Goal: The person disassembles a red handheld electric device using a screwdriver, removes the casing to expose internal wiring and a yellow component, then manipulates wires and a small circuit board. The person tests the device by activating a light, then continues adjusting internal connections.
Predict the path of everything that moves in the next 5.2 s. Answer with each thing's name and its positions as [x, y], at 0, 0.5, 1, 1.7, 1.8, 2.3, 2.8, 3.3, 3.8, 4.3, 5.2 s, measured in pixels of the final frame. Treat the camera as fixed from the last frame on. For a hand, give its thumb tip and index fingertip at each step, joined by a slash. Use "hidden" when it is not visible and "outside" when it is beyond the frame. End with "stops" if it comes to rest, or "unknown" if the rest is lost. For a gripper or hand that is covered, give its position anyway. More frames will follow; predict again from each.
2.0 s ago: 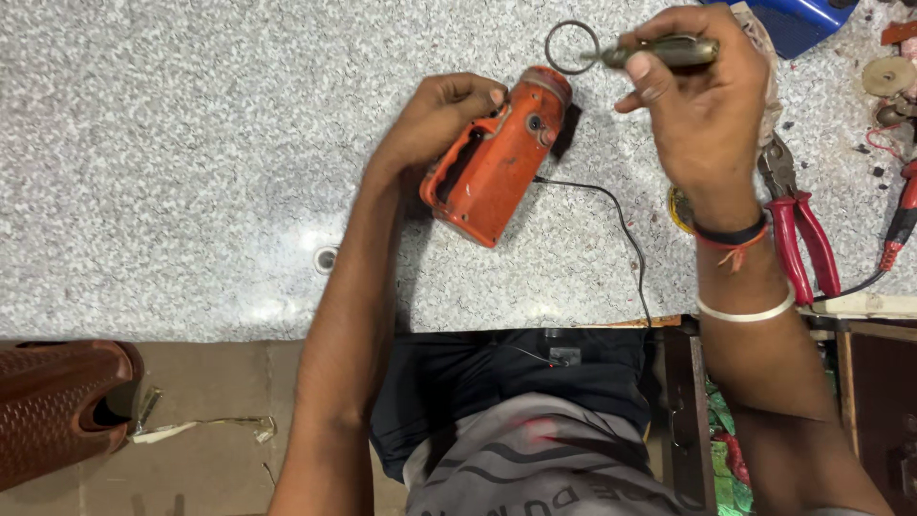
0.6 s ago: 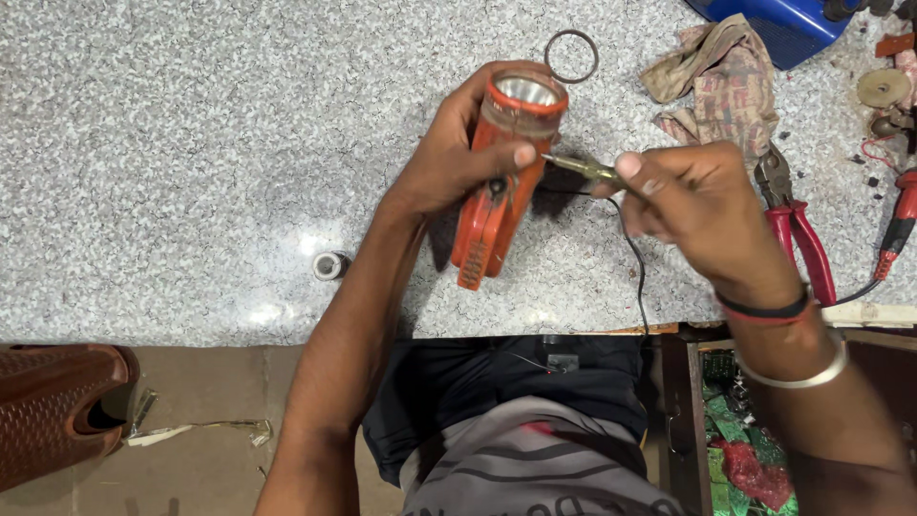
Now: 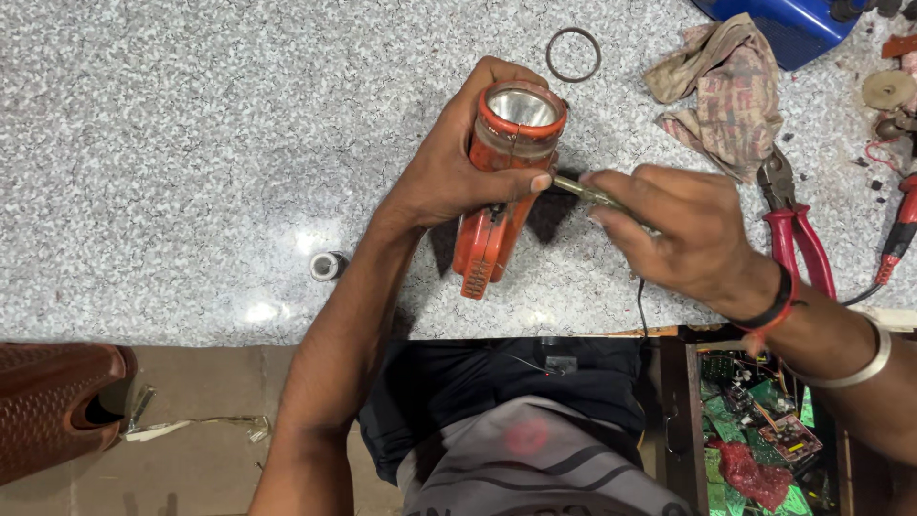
red-orange handheld flashlight: [503, 183] [510, 187] [512, 181] [523, 197] [532, 201] [513, 200] [513, 198] [506, 189] [506, 182] stops
translucent green screwdriver: [599, 196] [603, 187] [587, 175] [597, 201] [600, 210] [598, 203] [597, 195] [605, 181] [610, 166] [613, 168] [615, 155]
left hand: [549, 187]/[539, 93] [556, 195]/[547, 103] [558, 183]/[545, 99] [566, 208]/[564, 113] [574, 216]/[578, 120] [558, 212]/[554, 123] [569, 207]/[552, 118] [561, 188]/[537, 112] [561, 180]/[531, 104] [565, 181]/[533, 107] [528, 112]/[530, 100]
right hand: [597, 214]/[595, 177] [594, 196]/[591, 200] [590, 189]/[586, 205] [617, 209]/[589, 207] [614, 214]/[585, 242] [579, 226]/[591, 177] [586, 210]/[590, 187] [626, 179]/[601, 188] [595, 174]/[601, 170] [589, 179]/[592, 179] [644, 142]/[624, 139]

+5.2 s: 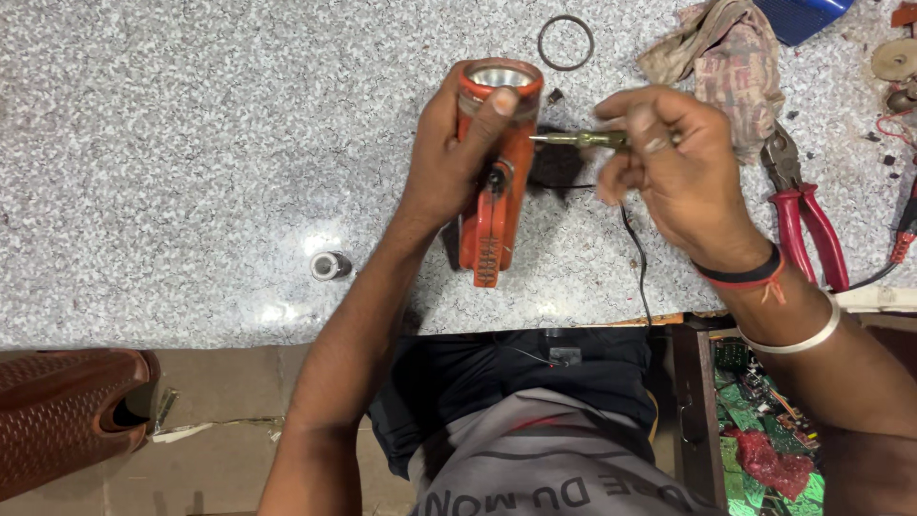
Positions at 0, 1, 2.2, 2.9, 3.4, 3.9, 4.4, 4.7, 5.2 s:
red-orange handheld flashlight: [494, 169] [498, 163] [507, 179] [507, 188] [511, 194] [523, 179] [506, 216] [518, 222] [523, 218]
translucent green screwdriver: [599, 139] [596, 130] [609, 147] [587, 156] [619, 162] [662, 192] [700, 208] [747, 178] [673, 160]
left hand: [506, 99]/[513, 88] [514, 96]/[517, 79] [529, 102]/[527, 85] [530, 113]/[528, 95] [534, 124]/[529, 98] [542, 167]/[507, 82] [472, 279]/[436, 204] [481, 299]/[456, 220] [486, 288]/[454, 223]
right hand: [627, 124]/[608, 122] [596, 136]/[590, 132] [592, 160]/[591, 139] [591, 156]/[588, 150] [597, 178]/[606, 145] [645, 218]/[663, 177] [685, 218]/[704, 201] [716, 194]/[735, 163] [664, 169]/[722, 96]

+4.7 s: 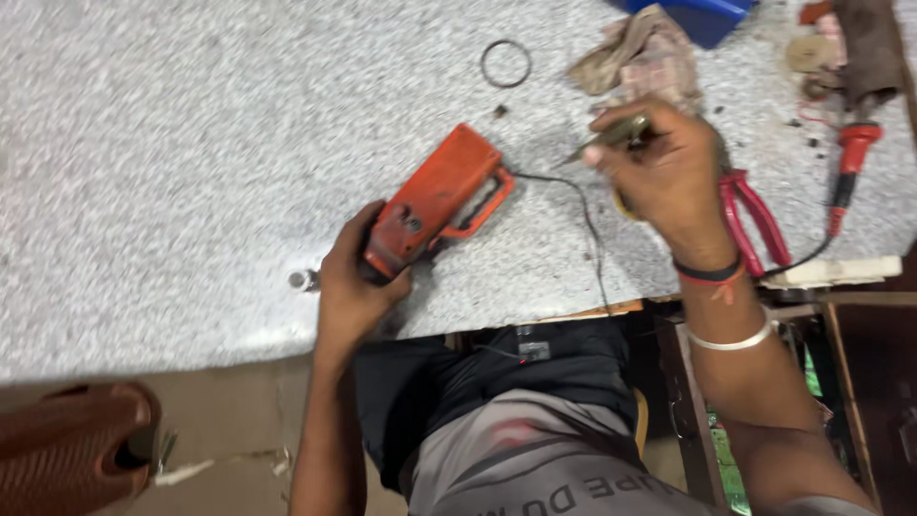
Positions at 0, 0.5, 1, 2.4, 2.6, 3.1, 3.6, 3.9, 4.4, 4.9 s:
red-orange handheld flashlight: [433, 202] [434, 198] [423, 188] [412, 206] [414, 196] [433, 196] [441, 203] [422, 213] [408, 211] [414, 215]
translucent green screwdriver: [608, 140] [532, 127] [509, 112] [472, 144] [475, 142] [483, 135] [490, 130] [493, 138] hidden hidden
left hand: [407, 274]/[376, 205] [410, 265]/[372, 205] [403, 257]/[364, 196] [394, 268]/[354, 209] [397, 259]/[359, 200] [411, 260]/[373, 201] [478, 204]/[466, 156] [486, 193]/[492, 179] [475, 166]/[478, 146] [477, 165]/[476, 150]
right hand: [586, 157]/[597, 129] [532, 138]/[549, 67] [503, 123]/[505, 53] [440, 146]/[450, 138] [508, 83]/[492, 119] [503, 70]/[504, 124] [463, 143]/[503, 113] [461, 166]/[486, 128] [440, 159]/[448, 124] [441, 145]/[423, 122]

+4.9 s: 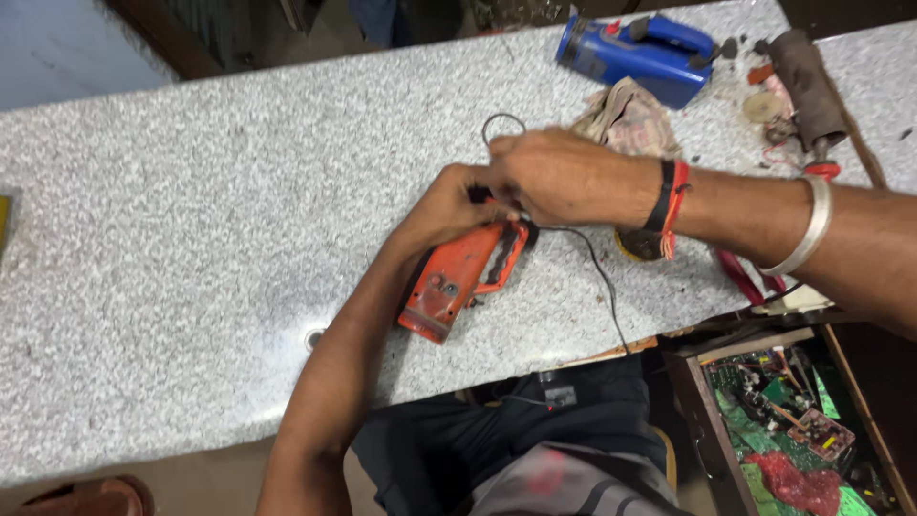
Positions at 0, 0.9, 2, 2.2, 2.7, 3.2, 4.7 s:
translucent green screwdriver: hidden hidden hidden hidden [514, 180] [530, 167] hidden
left hand: [515, 218]/[512, 205] [512, 222]/[518, 213] [462, 139]/[510, 175] [455, 137]/[516, 180] [457, 138]/[510, 176] [444, 130]/[520, 177] [438, 122]/[512, 145]
right hand: [497, 203]/[477, 185] [508, 215]/[535, 188] [502, 193]/[516, 189] [505, 207]/[523, 187] [502, 194]/[497, 178] [521, 189]/[511, 158] [464, 167]/[475, 157]

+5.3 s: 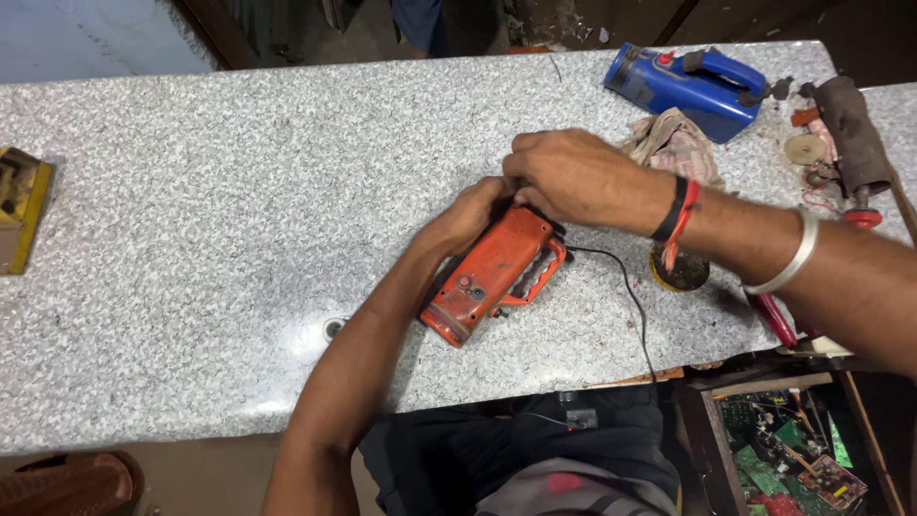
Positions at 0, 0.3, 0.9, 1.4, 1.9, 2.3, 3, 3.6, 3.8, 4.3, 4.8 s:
red-orange handheld flashlight: [490, 274] [491, 274] [501, 259] [503, 262] [503, 262] [504, 262] [513, 265] [499, 267] [505, 264] [509, 262] [531, 254]
translucent green screwdriver: hidden hidden hidden hidden [557, 142] [553, 143] [547, 144] [538, 157] [542, 139] [557, 142] [560, 156]
left hand: [516, 181]/[548, 188] [531, 207]/[538, 210] [536, 194]/[539, 199] [541, 191]/[531, 202] [535, 182]/[534, 194] [543, 189]/[542, 186] [549, 192]/[541, 184] [534, 195]/[521, 185] [534, 193]/[538, 190] [533, 188]/[540, 188] [511, 265]/[485, 236]
right hand: [516, 201]/[520, 185] [527, 132]/[517, 167] [557, 100]/[545, 147] [562, 134]/[545, 143] [541, 143]/[544, 135] [540, 147]/[532, 128] [537, 145]/[526, 130] [556, 134]/[527, 149] [562, 114]/[531, 138] [586, 111]/[545, 139] [545, 137]/[549, 142]

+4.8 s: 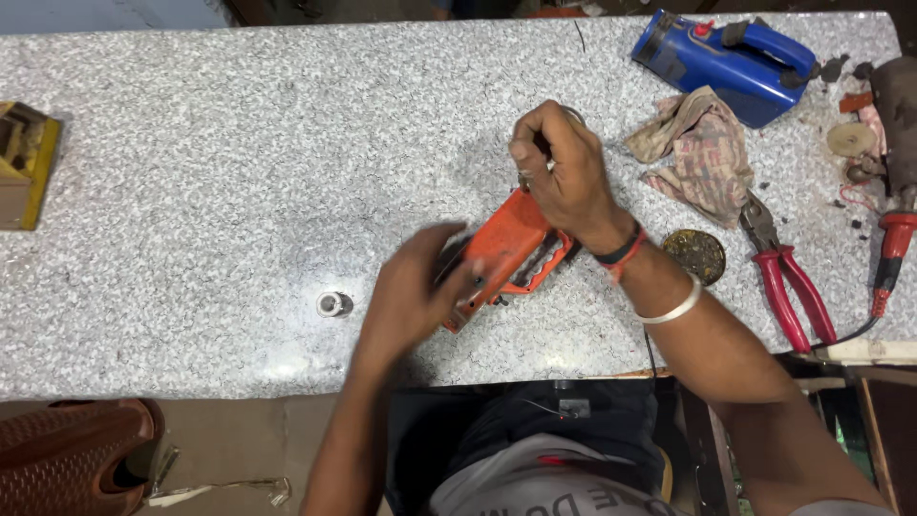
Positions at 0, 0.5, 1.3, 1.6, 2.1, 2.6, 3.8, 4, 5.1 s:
red-orange handheld flashlight: [502, 255] [505, 275] [495, 298] [492, 298] [488, 298] [484, 296] [471, 318] [466, 320] [472, 326]
translucent green screwdriver: [533, 158] [541, 199] [537, 221] [533, 221] [527, 221] [528, 218] [422, 286] hidden hidden
left hand: [478, 267]/[458, 233] [478, 343]/[436, 291] [468, 362]/[425, 307] [467, 363]/[423, 309] [462, 362]/[418, 308] [460, 362]/[418, 306] [455, 360]/[417, 304] [452, 360]/[415, 303] [462, 367]/[402, 300]
right hand: [515, 138]/[525, 141] [536, 196]/[573, 179] [536, 216]/[557, 202] [534, 219]/[572, 196] [523, 228]/[529, 199] [524, 222]/[563, 198] [421, 303]/[455, 282] [420, 305]/[432, 283] [414, 327]/[417, 302]

